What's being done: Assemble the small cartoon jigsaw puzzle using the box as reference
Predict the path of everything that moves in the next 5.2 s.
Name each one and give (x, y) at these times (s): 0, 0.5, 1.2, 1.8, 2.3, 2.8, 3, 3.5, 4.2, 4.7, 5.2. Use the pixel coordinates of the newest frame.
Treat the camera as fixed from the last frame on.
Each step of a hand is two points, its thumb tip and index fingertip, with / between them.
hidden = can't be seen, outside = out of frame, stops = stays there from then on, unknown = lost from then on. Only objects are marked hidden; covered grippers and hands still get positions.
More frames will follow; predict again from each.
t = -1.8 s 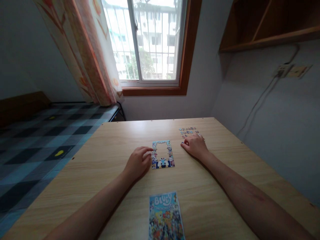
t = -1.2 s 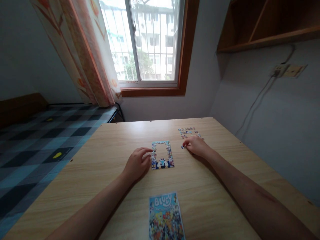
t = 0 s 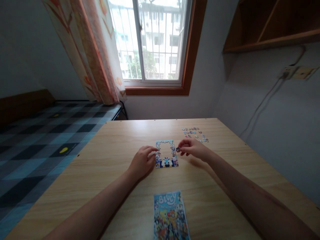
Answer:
dark blue puzzle piece: (178, 150) (172, 153) (165, 158) (163, 160) stops
left hand: (154, 154)/(159, 152) (157, 156)/(161, 155) (163, 160)/(165, 158) (159, 158)/(161, 156) (160, 159)/(162, 157) (162, 159)/(164, 158) (159, 159)/(164, 159) (155, 158)/(162, 157) (155, 159)/(163, 159) (150, 155)/(158, 153) (150, 150)/(154, 148)
right hand: (179, 150)/(179, 149) (173, 156)/(170, 153) (171, 153)/(168, 149) (172, 159)/(166, 163) (172, 161)/(165, 163) (172, 162)/(165, 163) (172, 162)/(165, 163) (172, 162)/(165, 163) (172, 159)/(163, 155) (186, 139)/(179, 137) (223, 131)/(230, 124)

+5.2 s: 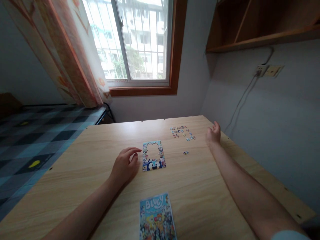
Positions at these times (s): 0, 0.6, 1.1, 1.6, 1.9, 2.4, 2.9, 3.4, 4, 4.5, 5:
blue patterned puzzle piece: (179, 131) (179, 131) (179, 131) (179, 131) (179, 131) (178, 131) (178, 131) (178, 132) (166, 140) (158, 150) (159, 153)
left hand: (136, 155)/(141, 152) (140, 153)/(143, 152) (140, 154)/(143, 151) (138, 153)/(141, 151) (138, 153)/(141, 150) (139, 155)/(141, 151) (139, 156)/(142, 152) (139, 156)/(142, 152) (139, 158)/(144, 155) (142, 161)/(149, 161) (145, 165)/(151, 164)
right hand: (208, 128)/(214, 121) (191, 132)/(191, 125) (199, 123)/(196, 122) (194, 121)/(194, 119) (189, 125)/(187, 123) (179, 133)/(177, 130) (179, 133)/(178, 133) (180, 134)/(179, 133) (166, 141)/(165, 139) (160, 155)/(157, 151) (161, 156)/(159, 152)

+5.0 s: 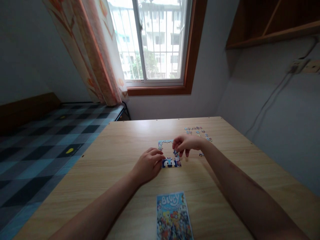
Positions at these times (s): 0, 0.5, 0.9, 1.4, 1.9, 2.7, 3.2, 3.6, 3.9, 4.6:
blue patterned puzzle piece: (174, 151) (172, 154) (171, 158) stops
blue and white puzzle piece: (202, 155) (202, 155) (202, 155) (202, 155) (202, 155) (202, 155) (201, 154) (199, 154) (190, 153) (173, 155)
left hand: (161, 160)/(166, 160) (162, 162)/(167, 162) (162, 163)/(168, 160) (163, 163)/(168, 162) (156, 155)/(161, 150) (159, 156)/(158, 151) (158, 155)/(158, 150) (158, 156)/(158, 149) (158, 156)/(158, 149) (162, 160)/(162, 151)
right hand: (176, 154)/(174, 150) (177, 157)/(171, 155) (174, 159)/(172, 157) (176, 159)/(174, 160) (177, 154)/(174, 154) (200, 150)/(197, 148) (206, 158)/(203, 154) (204, 157)/(202, 154) (195, 156)/(194, 153) (176, 155)/(175, 155)

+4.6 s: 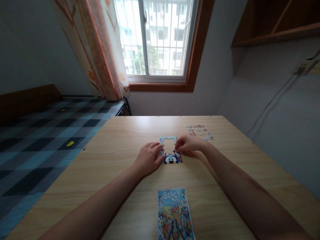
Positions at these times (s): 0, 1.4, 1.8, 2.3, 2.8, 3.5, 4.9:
orange and blue puzzle piece: (194, 134) (194, 134) (194, 134) (194, 134) (194, 134) (194, 133) (184, 146)
right hand: (178, 152)/(176, 152) (176, 147)/(173, 148) (219, 119)/(216, 117) (213, 126)/(209, 125) (211, 126)/(208, 125) (195, 136)/(192, 133) (185, 146)/(182, 146)

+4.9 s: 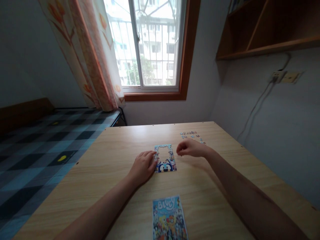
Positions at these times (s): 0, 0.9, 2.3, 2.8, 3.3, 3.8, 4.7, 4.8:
orange and blue puzzle piece: (178, 153) (159, 160) (160, 162) stops
left hand: (156, 160)/(157, 154) (156, 163)/(159, 159) (156, 162)/(160, 162) (156, 161)/(160, 162) (156, 160)/(159, 161) stops
right hand: (179, 154)/(176, 154) (160, 159)/(158, 160) (168, 159)/(162, 161) (172, 154)/(164, 154) (170, 154)/(163, 151) (169, 154)/(164, 154) (169, 155)/(164, 157) (168, 155)/(164, 157)

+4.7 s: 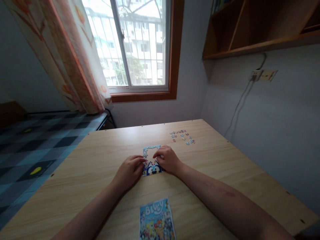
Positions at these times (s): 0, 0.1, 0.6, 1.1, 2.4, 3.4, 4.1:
right hand: (158, 157)/(153, 160) (158, 157)/(153, 160) (157, 157)/(153, 160) (157, 157)/(153, 160) (199, 132)/(195, 129) (197, 133)/(194, 134) (193, 137)/(192, 135)

